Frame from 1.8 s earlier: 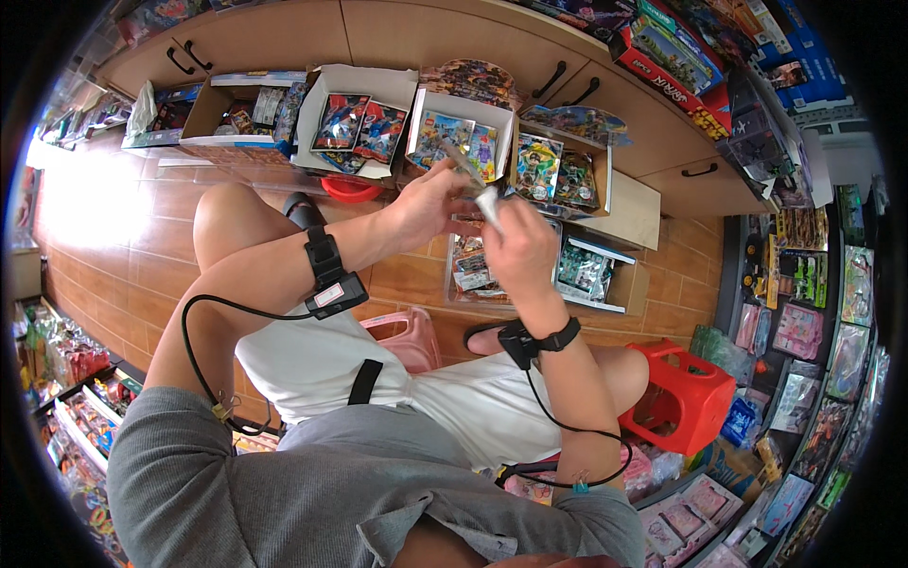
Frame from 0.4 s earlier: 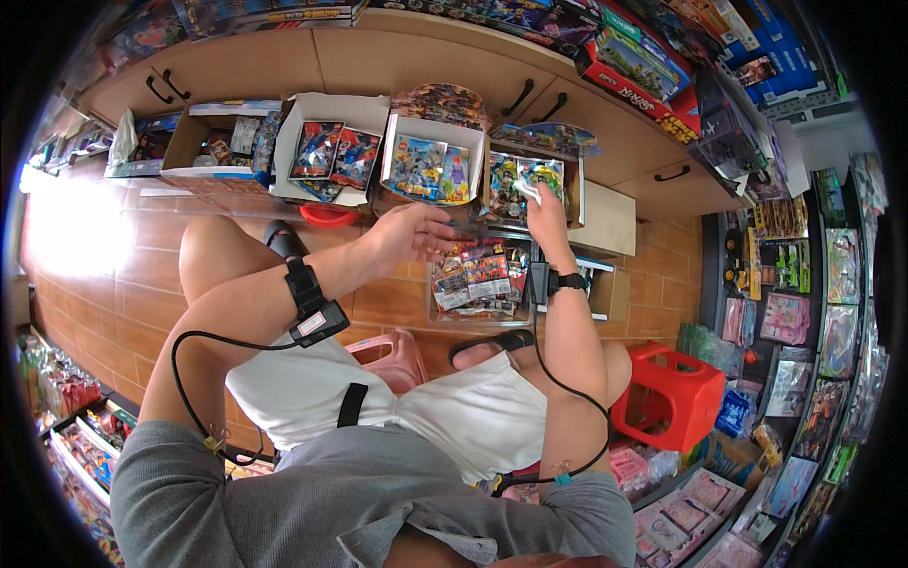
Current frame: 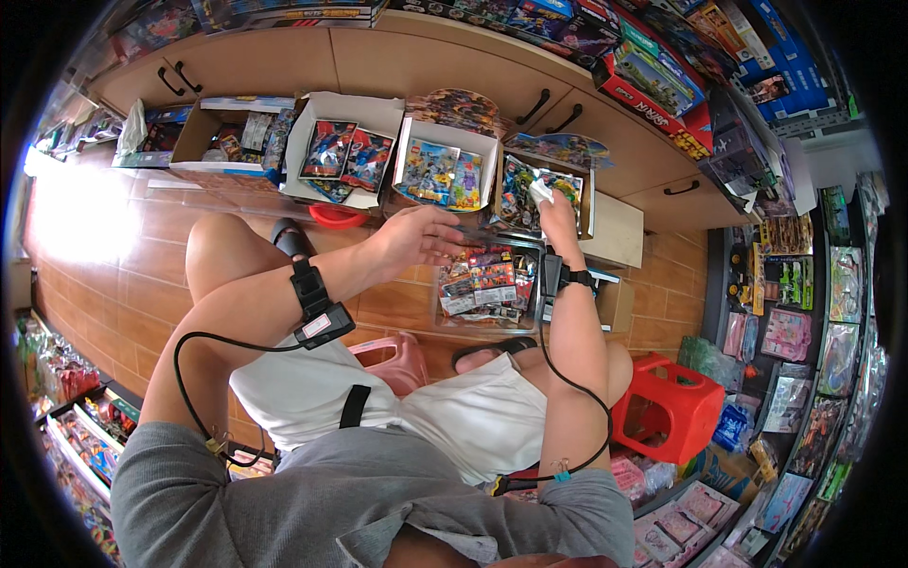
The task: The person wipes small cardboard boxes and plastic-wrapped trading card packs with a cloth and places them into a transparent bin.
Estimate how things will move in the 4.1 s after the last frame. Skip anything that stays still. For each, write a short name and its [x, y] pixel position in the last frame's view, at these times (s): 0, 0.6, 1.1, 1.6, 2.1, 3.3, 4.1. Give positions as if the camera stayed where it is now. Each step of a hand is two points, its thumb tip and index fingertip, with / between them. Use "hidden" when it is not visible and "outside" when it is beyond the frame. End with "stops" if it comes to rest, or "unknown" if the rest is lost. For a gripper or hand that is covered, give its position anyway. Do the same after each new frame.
white wiping cloth: [541, 190] [502, 245] [516, 273] [500, 277] [490, 276] [529, 233] [491, 214]
blue-green ninja minifigure packet: [560, 193] [550, 217] stops
colorful cartoon packet with purple-orange back: hidden [471, 281] [471, 281] [472, 271] [472, 275] [441, 277] [439, 246]
left hand: [442, 214]/[457, 222] [452, 223]/[458, 232] [446, 223]/[450, 231] [439, 226]/[445, 232] [445, 221]/[450, 228] [439, 191]/[477, 202] [432, 182]/[475, 191]
right hand: [545, 200]/[551, 190] [497, 262]/[502, 253] [510, 287]/[517, 289] [493, 287]/[503, 282] [488, 283]/[497, 281] [530, 237]/[527, 222] [504, 237]/[498, 212]

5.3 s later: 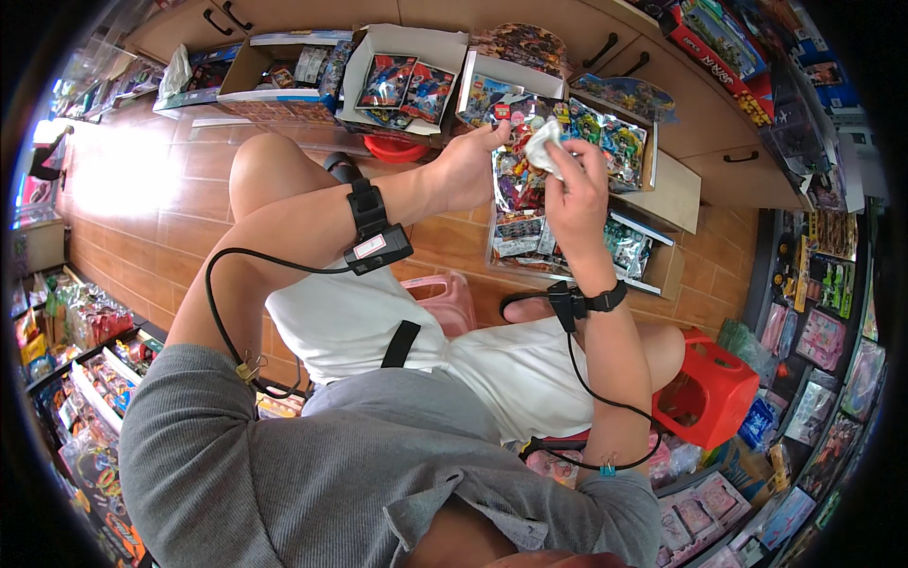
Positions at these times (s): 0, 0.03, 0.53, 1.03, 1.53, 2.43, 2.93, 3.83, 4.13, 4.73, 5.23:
white wiping cloth: [542, 145] [534, 148] [561, 157] [553, 161] [581, 187] [503, 170] [574, 146] [605, 176] [605, 176] [541, 171] [572, 154]
colorful cartoon packet with purple-orange back: [522, 153] [520, 153] [521, 113] [520, 123] [531, 133] [524, 126] [537, 147] [547, 155] [547, 150] [516, 137] [535, 124]
left hand: [504, 121]/[528, 127] [502, 120]/[526, 126] [482, 85]/[524, 94] [492, 95]/[529, 103] [499, 92]/[534, 107] [495, 107]/[540, 125] [531, 164]/[543, 145] [518, 134]/[539, 141] [511, 108]/[540, 125] [502, 128]/[519, 131] [504, 135]/[514, 141]
right hand: [560, 171]/[556, 146] [554, 173]/[550, 148] [575, 175]/[570, 157] [573, 179]/[565, 155] [574, 163]/[571, 152] [517, 196]/[513, 164] [579, 170]/[581, 141] [596, 155]/[583, 145] [593, 160]/[584, 146] [526, 184]/[549, 170] [563, 160]/[570, 162]

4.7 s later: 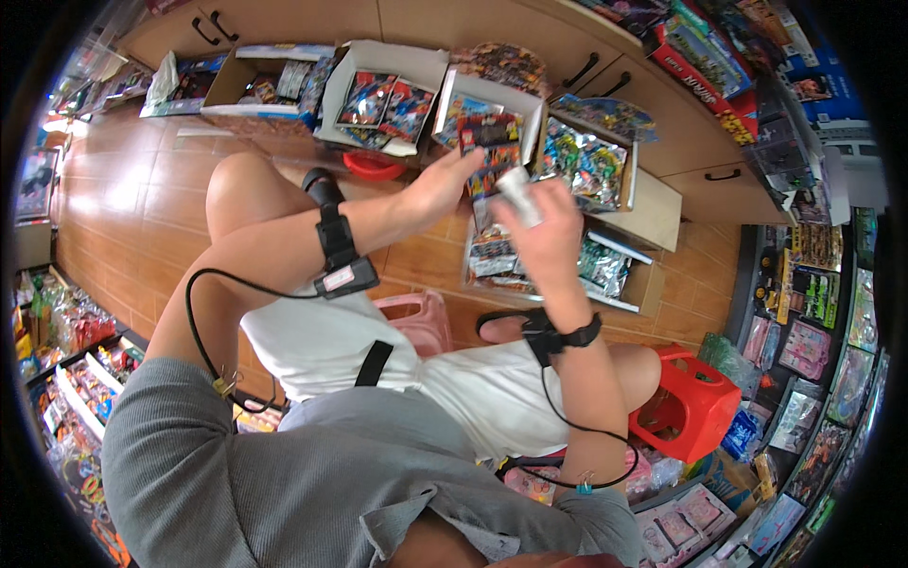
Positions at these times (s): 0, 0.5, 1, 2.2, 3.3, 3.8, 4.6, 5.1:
white wiping cloth: [516, 195] [549, 176] [560, 166] [517, 262] [546, 223] [547, 230] [567, 216] [565, 199]
colorful cartoon packet with purple-orange back: [492, 159] [511, 145] [526, 129] [473, 117] stops
blue-green ninja minifigure packet: hidden hidden hidden hidden hidden hidden [527, 232] [499, 228]
left hand: [478, 150]/[496, 153] [481, 157]/[491, 162] [483, 264]/[477, 254] [442, 283]/[440, 267] [448, 275]/[454, 262] [449, 275]/[454, 262] [502, 226]/[512, 185] [501, 169]/[521, 188]
right hand: [500, 207]/[524, 193] [540, 182]/[547, 184] [553, 147]/[552, 151] [514, 275]/[524, 267] [545, 233]/[551, 237] [550, 238]/[558, 233] [555, 225]/[558, 223] [570, 183]/[555, 185]

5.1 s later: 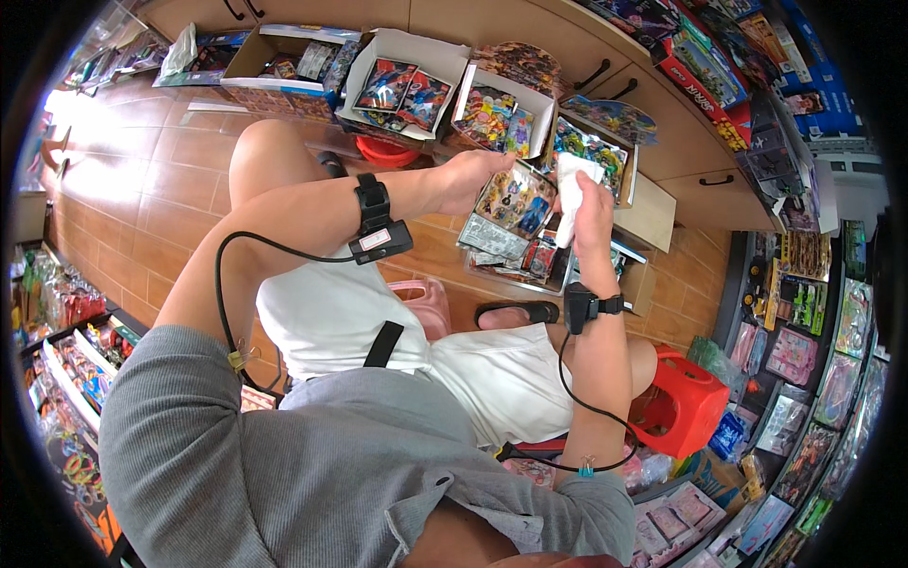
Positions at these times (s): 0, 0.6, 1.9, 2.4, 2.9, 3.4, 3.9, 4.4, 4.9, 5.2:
white wiping cloth: [572, 187] [483, 195] [537, 166] [538, 164] [500, 189] [550, 159] [485, 184] [554, 193] [561, 171] [487, 190]
blue-green ninja minifigure packet: [509, 212] [520, 175] [504, 186] [508, 177] [513, 136] [515, 156] [510, 139] [510, 139] [527, 144] [515, 145]
left hand: [514, 157]/[531, 176] [496, 140]/[516, 159] [489, 124]/[526, 142] [502, 135]/[537, 161] [479, 96]/[531, 116] [493, 123]/[530, 137] [477, 109]/[522, 125] [476, 101]/[518, 119] [503, 137]/[511, 148] [490, 135]/[514, 155]
right hand: [577, 173]/[562, 175] [501, 208]/[491, 174] [542, 187]/[548, 156] [544, 183]/[551, 155] [514, 206]/[506, 178] [553, 174]/[559, 160] [502, 202]/[495, 173] [566, 168]/[553, 162] [551, 173]/[559, 165] [487, 210]/[493, 177]

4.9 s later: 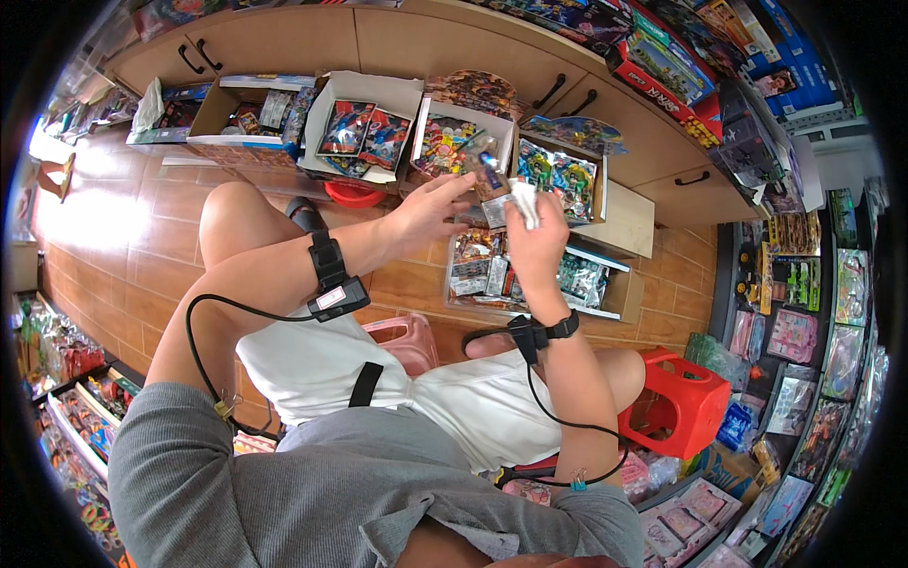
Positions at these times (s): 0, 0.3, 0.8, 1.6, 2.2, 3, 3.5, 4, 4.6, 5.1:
white wiping cloth: [525, 202] [450, 232] [514, 197] [527, 191] [514, 191] [542, 217] [579, 199] [573, 192] [519, 267] [516, 267]
blue-green ninja minifigure packet: [488, 177] [477, 179] [470, 168] [490, 214] [486, 230] [504, 176] [555, 181] [563, 185] [576, 192] [576, 192]
left hand: [462, 173]/[474, 182] [450, 173]/[477, 189] [450, 153]/[476, 155] [486, 243]/[506, 210] [470, 256]/[496, 220] [472, 202]/[477, 187] [469, 217]/[474, 213] [467, 210]/[471, 207] [458, 211]/[465, 212] [470, 214]/[476, 216]
right hand: [515, 205]/[522, 196] [453, 251]/[454, 218] [519, 212]/[520, 191] [527, 204]/[533, 189] [518, 205]/[520, 189] [537, 206]/[534, 202] [583, 185]/[579, 184] [576, 169]/[569, 174] [519, 275]/[521, 268] [517, 283]/[525, 278]

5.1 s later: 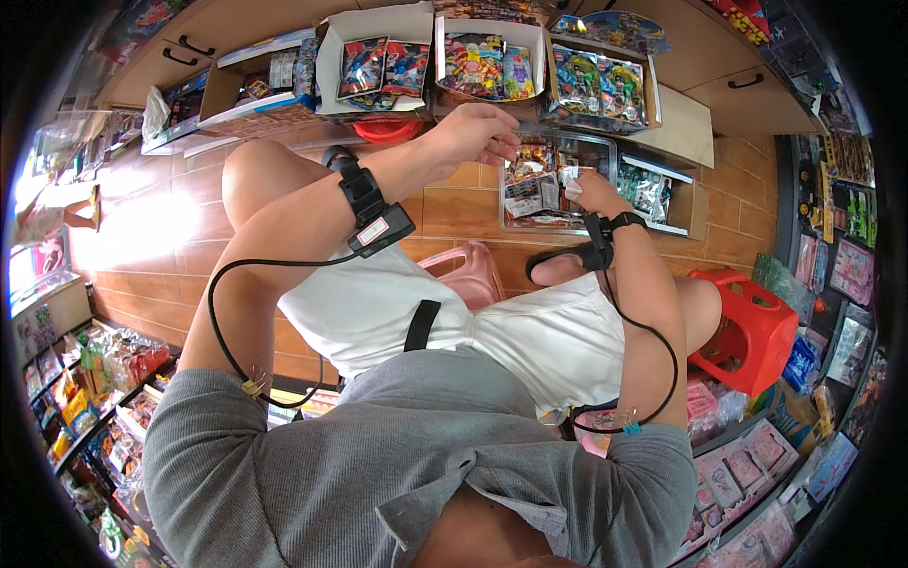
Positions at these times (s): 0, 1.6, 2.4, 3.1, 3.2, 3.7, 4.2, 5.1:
white wiping cloth: [570, 180] [573, 110] [542, 140] [544, 123] [513, 142] [536, 119] [467, 181] [557, 110]
red and black Captain America packet: hidden [504, 100] [500, 197] [506, 164] [497, 166] [504, 165] [500, 138] [505, 152]
left hand: [507, 126]/[515, 128] [490, 89]/[516, 86] [517, 161]/[536, 151] [504, 117]/[511, 121] [498, 106]/[504, 116] [495, 103]/[503, 113] [478, 97]/[494, 106] [488, 89]/[502, 97]
right hand: [574, 197]/[582, 191] [564, 113]/[569, 110] [536, 147]/[541, 128] [555, 139]/[560, 123] [531, 159]/[530, 140] [540, 130]/[540, 118] [486, 181]/[479, 171] [555, 120]/[556, 105]

